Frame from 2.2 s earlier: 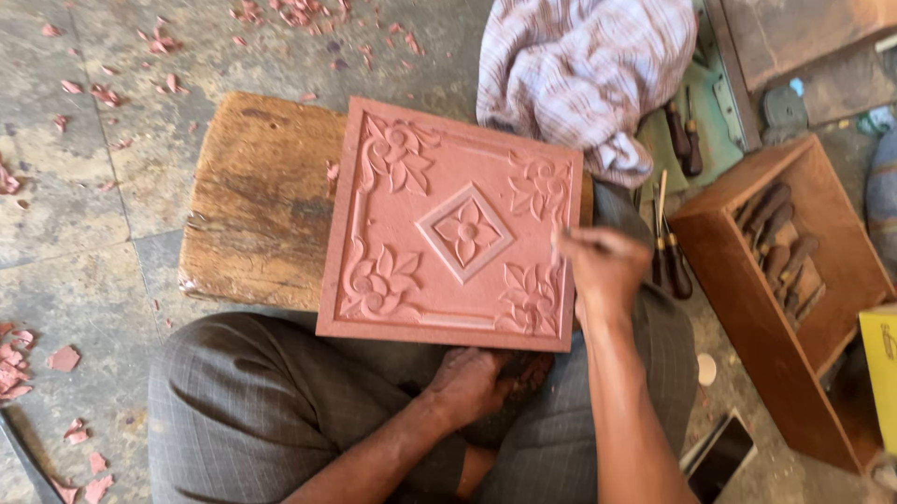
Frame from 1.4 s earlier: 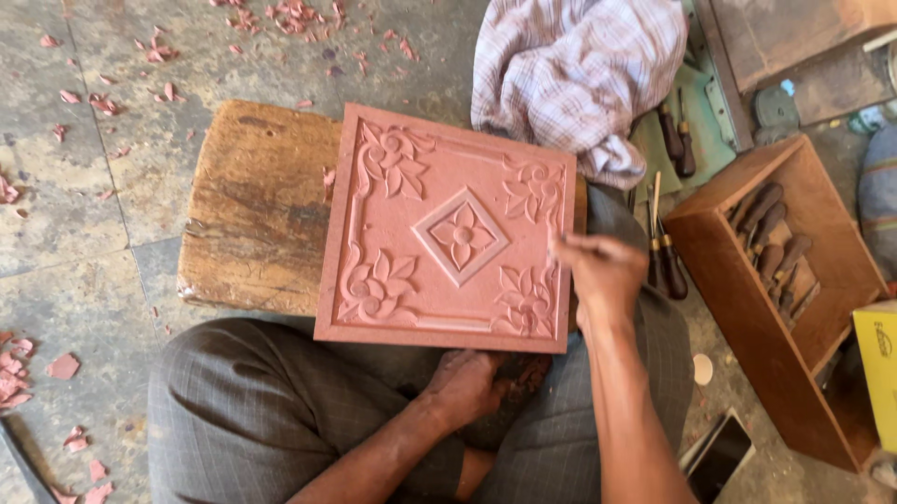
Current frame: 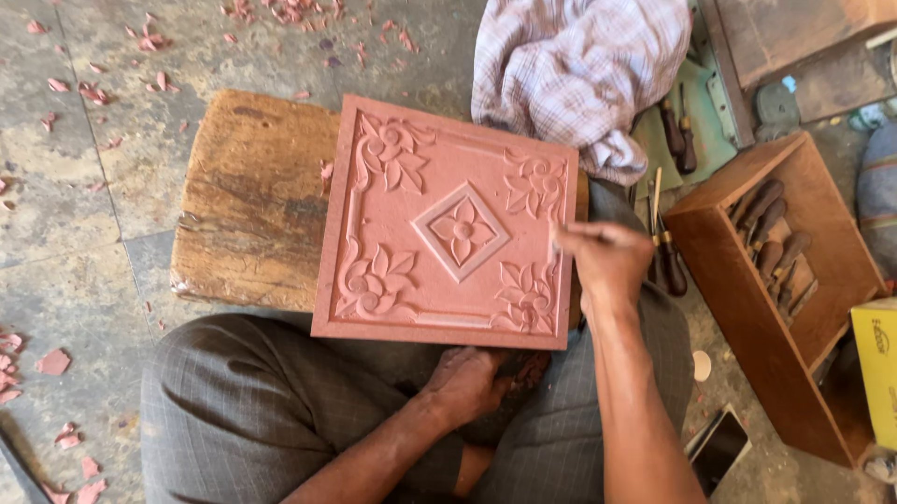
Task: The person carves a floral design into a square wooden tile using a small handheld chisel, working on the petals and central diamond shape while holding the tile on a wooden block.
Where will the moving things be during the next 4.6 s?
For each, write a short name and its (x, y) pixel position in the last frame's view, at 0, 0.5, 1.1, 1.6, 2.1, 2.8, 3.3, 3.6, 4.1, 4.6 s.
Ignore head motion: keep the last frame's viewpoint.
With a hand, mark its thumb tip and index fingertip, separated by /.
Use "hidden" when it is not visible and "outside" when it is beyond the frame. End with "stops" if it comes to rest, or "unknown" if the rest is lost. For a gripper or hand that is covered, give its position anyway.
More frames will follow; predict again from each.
carved square reddish tile: (455, 227) (455, 227) (455, 227) (455, 227) (455, 227) (455, 227) (457, 204) (446, 163) (425, 174) (425, 174)
thick wooden block: (258, 200) (258, 200) (258, 200) (258, 200) (258, 200) (258, 200) (257, 188) (251, 190) (268, 237) (268, 237)
small gray piece of sandpaper: (556, 237) (552, 250) (550, 245) (549, 233) (553, 252) (574, 265) (587, 220) (593, 153) (555, 163) (431, 206)
left hand: (506, 384)/(510, 352) (506, 383)/(514, 345) (505, 382)/(512, 346) (506, 383)/(509, 351) (506, 383)/(512, 346) (499, 407)/(486, 386) (270, 257)/(157, 249) (301, 277)/(184, 264) (401, 341)/(387, 337) (473, 382)/(469, 360)
right hand: (559, 236)/(567, 227) (557, 239)/(565, 229) (551, 238)/(560, 236) (551, 239)/(559, 237) (555, 240)/(562, 239) (568, 260)/(579, 260) (578, 219)/(584, 228) (589, 156)/(597, 156) (549, 167)/(561, 159) (430, 206)/(432, 196)

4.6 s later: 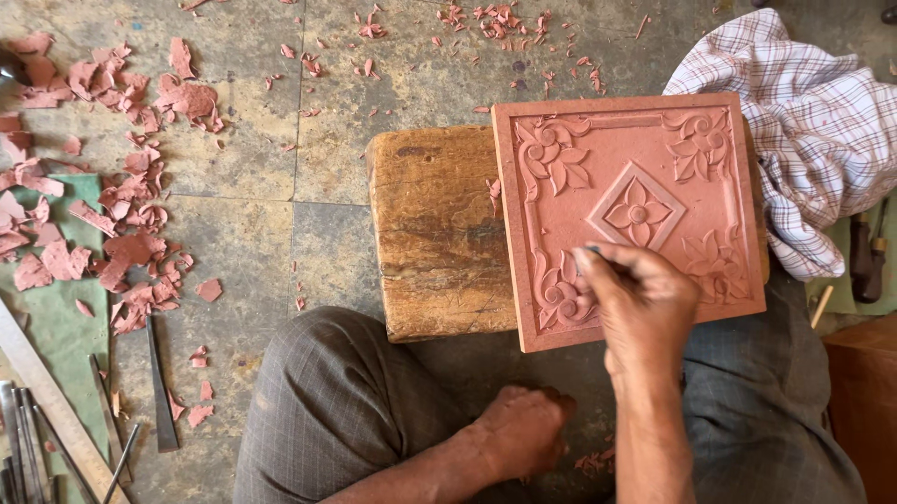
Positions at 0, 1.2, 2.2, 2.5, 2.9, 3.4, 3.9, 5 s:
small gray piece of sandpaper: (589, 252) (540, 224) (543, 233) (550, 238) (544, 234) (538, 199) (541, 237) (556, 232)
right hand: (587, 252)/(593, 243) (541, 222)/(547, 224) (542, 213)/(548, 217) (546, 218)/(556, 214) (542, 215)/(550, 212) (546, 219)/(554, 221) (543, 216)/(553, 216) (552, 216)/(561, 214)

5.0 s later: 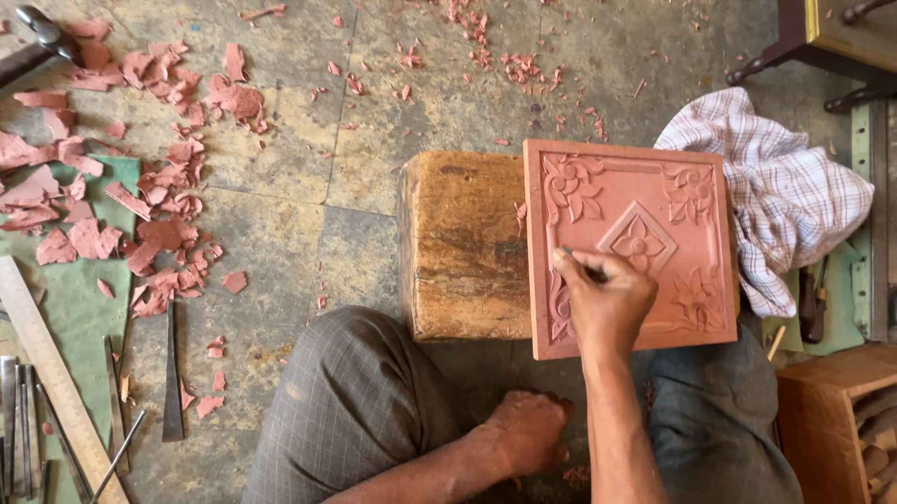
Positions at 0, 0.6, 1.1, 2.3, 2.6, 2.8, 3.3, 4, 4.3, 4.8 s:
small gray piece of sandpaper: (563, 252) (556, 244) (608, 254) (547, 255) (552, 258) (547, 234) (555, 253) (556, 259) (555, 258) (552, 236)
right hand: (561, 238)/(570, 237) (560, 238)/(564, 243) (593, 254)/(599, 248) (560, 260)/(549, 240) (561, 259)/(549, 235) (561, 252)/(549, 232) (564, 254)/(557, 240) (565, 255)/(561, 244) (562, 253)/(559, 240) (566, 253)/(558, 236)

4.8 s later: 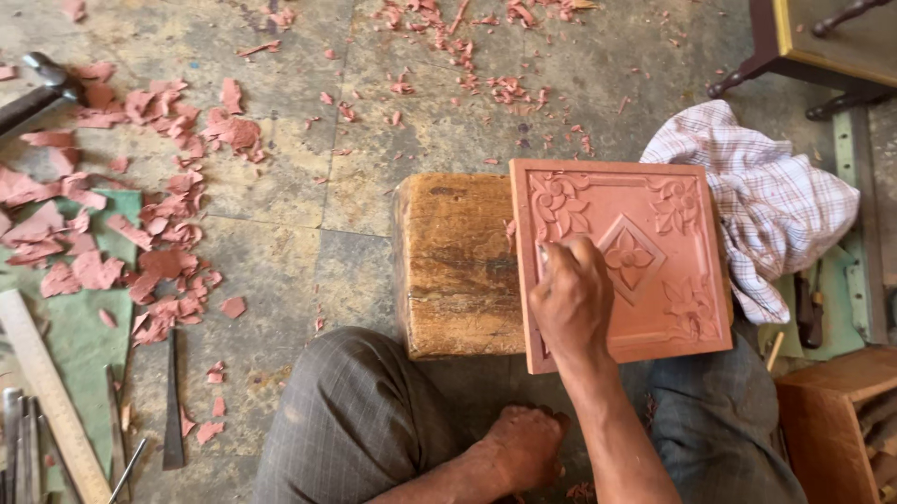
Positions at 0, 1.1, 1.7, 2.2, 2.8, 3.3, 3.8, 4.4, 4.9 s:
carved square reddish tile: (624, 259) (624, 259) (624, 259) (624, 259) (648, 229) (619, 229) (550, 288) (530, 309) (545, 315)
thick wooden block: (460, 265) (460, 265) (460, 265) (460, 265) (496, 250) (599, 383) (673, 443) (696, 421) (702, 348)
small gray piece of sandpaper: (542, 253) (544, 257) (534, 260) (554, 280) (625, 302) (675, 251) (631, 255) (615, 254) (671, 370)
left hand: (559, 474)/(550, 439) (559, 474)/(554, 438) (560, 475)/(556, 440) (569, 471)/(561, 436) (501, 179)/(459, 146) (565, 403)/(514, 384) outside/(619, 492) outside outside
right hand: (557, 269)/(549, 253) (561, 272)/(547, 255) (555, 278)/(541, 255) (567, 287)/(552, 269) (634, 308)/(630, 298) (674, 248)/(672, 250) (638, 250)/(627, 252) (623, 242)/(614, 255) (680, 369)/(684, 355)

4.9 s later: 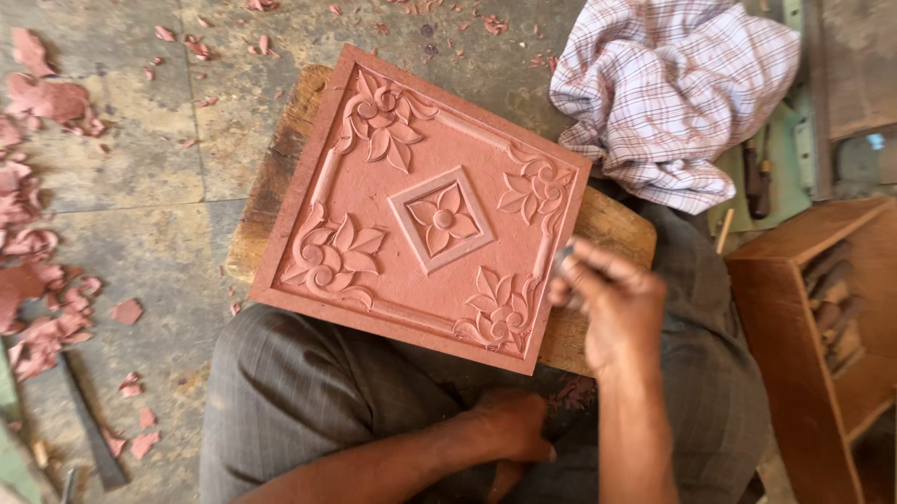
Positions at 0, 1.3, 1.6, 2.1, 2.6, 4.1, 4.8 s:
small gray piece of sandpaper: (563, 259) (542, 252) (541, 251) (532, 274) (532, 241) (527, 276) (502, 293)
left hand: (549, 462)/(525, 442) (550, 459)/(534, 432) (549, 458)/(536, 430) (549, 455)/(532, 429) (549, 455)/(535, 429) (530, 462)/(504, 433) (471, 431)/(453, 421)
right hand: (572, 257)/(577, 240) (546, 248)/(551, 251) (545, 253)/(551, 253) (540, 248)/(540, 247) (536, 255)/(540, 253) (524, 273)/(535, 266) (498, 294)/(502, 276)

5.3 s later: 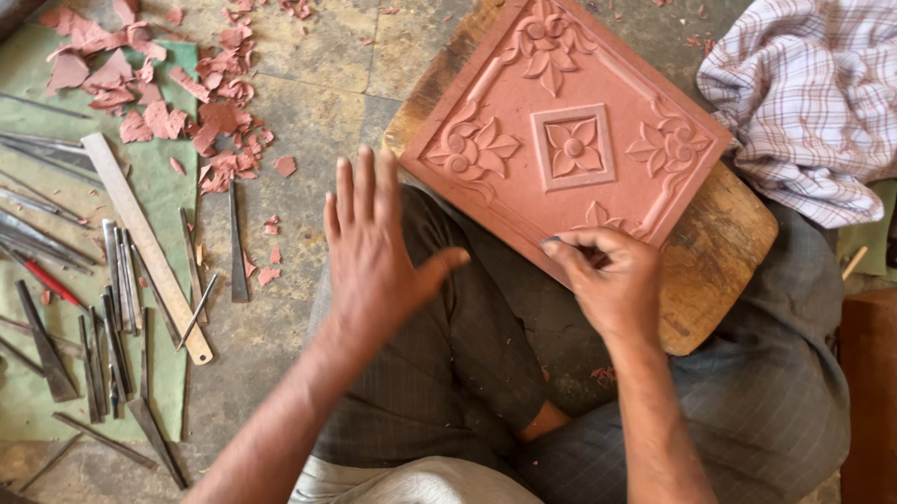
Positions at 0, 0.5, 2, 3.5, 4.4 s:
thick wooden block: (708, 252) (691, 264) stops
small gray piece of sandpaper: (549, 244) (506, 220) (505, 216) (498, 217) (491, 205)
left hand: (464, 257)/(395, 163) (463, 229)/(398, 137) (453, 211)/(396, 137) (448, 204)/(395, 136) (443, 201)/(393, 136)
right hand: (555, 246)/(562, 239) (520, 229)/(530, 228) (522, 222)/(527, 215) (506, 218)/(516, 220) (495, 205)/(505, 201)

